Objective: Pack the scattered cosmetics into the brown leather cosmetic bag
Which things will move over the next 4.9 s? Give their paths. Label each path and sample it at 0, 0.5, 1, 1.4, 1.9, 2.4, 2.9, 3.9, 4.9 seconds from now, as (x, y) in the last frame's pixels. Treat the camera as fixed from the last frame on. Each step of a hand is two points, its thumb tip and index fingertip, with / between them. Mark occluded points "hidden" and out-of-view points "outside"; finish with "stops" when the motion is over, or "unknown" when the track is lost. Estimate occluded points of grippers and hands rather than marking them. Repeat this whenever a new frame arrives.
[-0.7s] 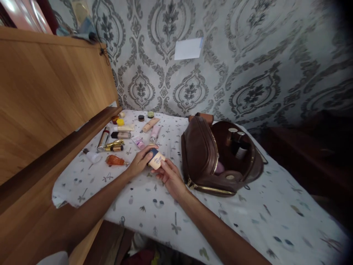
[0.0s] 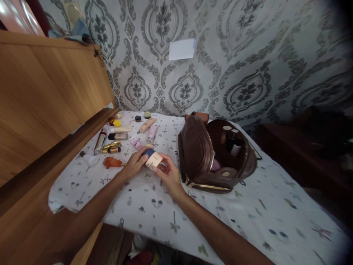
cream jar with navy blue lid: (153, 159) (154, 158) (154, 158) (154, 158) (155, 157) (156, 158) (156, 157) (160, 153) (215, 124)
left hand: (148, 154)/(155, 150) (151, 157)/(155, 148) (151, 161)/(154, 148) (151, 158)/(154, 148) (151, 159)/(154, 148) (151, 161)/(153, 148) (151, 159)/(154, 149) (158, 154)/(160, 143) (214, 127)/(216, 120)
right hand: (153, 167)/(158, 156) (156, 163)/(155, 159) (153, 167)/(158, 155) (153, 168)/(161, 154) (154, 166)/(160, 155) (154, 166)/(161, 155) (154, 167)/(162, 154) (157, 164)/(163, 153) (159, 164)/(160, 158)

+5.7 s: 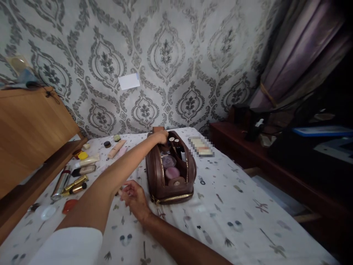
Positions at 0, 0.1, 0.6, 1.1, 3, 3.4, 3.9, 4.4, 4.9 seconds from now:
red jar with gold lid: (77, 155) (77, 155) (77, 155) (77, 155) (77, 155) (79, 151) (74, 149) (83, 153) (97, 160)
left hand: (165, 148)/(167, 141) (164, 148)/(166, 141) (161, 132)/(165, 129) (128, 162)/(134, 162) (80, 155)/(81, 150) (82, 154)/(84, 148) (78, 153)/(77, 148) unknown
right hand: (117, 192)/(122, 187) (117, 192)/(122, 187) (116, 191)/(122, 187) (117, 190)/(120, 187) (118, 188)/(121, 189) (120, 189)/(121, 190) (116, 189)/(119, 191) (113, 190)/(117, 193) (114, 191)/(118, 190)

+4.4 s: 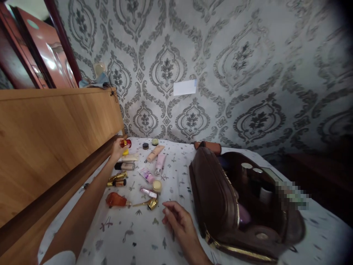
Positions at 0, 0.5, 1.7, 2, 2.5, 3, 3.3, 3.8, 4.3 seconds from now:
red jar with gold lid: (129, 150) (149, 166) (173, 206) (174, 206) (176, 208) (176, 210) (175, 210) (180, 209) (226, 204)
right hand: (164, 207)/(161, 208) (166, 208)/(164, 205) (176, 200)/(171, 199) (176, 202)/(171, 200) (179, 199)/(170, 202) (179, 193)/(168, 213) (178, 196)/(167, 211) (180, 194)/(166, 213) (187, 192)/(167, 207)

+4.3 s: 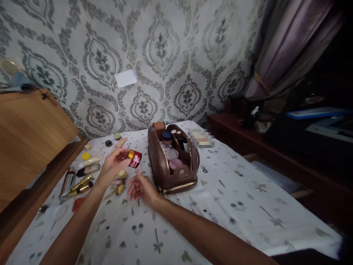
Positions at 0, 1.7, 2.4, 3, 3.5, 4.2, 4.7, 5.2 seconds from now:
red jar with gold lid: (133, 158) (171, 141) (171, 145) stops
left hand: (132, 158)/(131, 152) (169, 146)/(172, 141) (162, 152)/(166, 154) (164, 154)/(169, 154) (167, 150)/(168, 151) (135, 153)/(139, 154) (130, 170)/(134, 170) (129, 173)/(135, 173)
right hand: (139, 165)/(128, 184) (138, 167)/(128, 185) (136, 169)/(128, 185) (136, 171)/(127, 185) (136, 171)/(127, 186) (133, 172)/(125, 186) (132, 174)/(128, 187) (130, 176)/(127, 191)

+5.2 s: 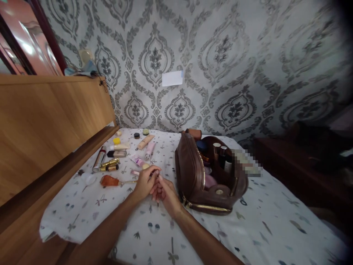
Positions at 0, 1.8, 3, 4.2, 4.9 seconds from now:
pale green jar with dark lid: (146, 132) hidden (155, 169) (157, 175) (156, 174)
left hand: (157, 171)/(161, 172) (151, 132)/(150, 130) (152, 164)/(159, 168) (158, 173)/(158, 170) (157, 172)/(159, 167)
right hand: (160, 174)/(152, 187) (163, 172)/(151, 183) (158, 178)/(159, 166) (154, 181)/(160, 171) (153, 181)/(160, 171)

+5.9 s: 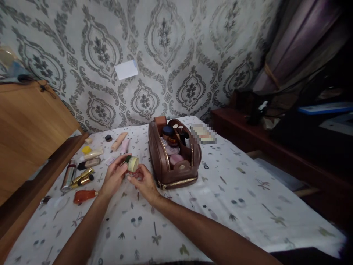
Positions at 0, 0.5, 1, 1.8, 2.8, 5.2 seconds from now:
pale green jar with dark lid: (132, 163) (163, 137) (173, 145) stops
left hand: (127, 163)/(131, 155) (164, 141)/(165, 127) (174, 147)/(178, 139) (168, 152)/(168, 146) (176, 150)/(172, 147) (170, 153)/(170, 147)
right hand: (126, 177)/(132, 170) (127, 176)/(131, 171) (127, 176)/(131, 174) (128, 176)/(131, 176) (128, 176)/(131, 177) (126, 177)/(130, 180)

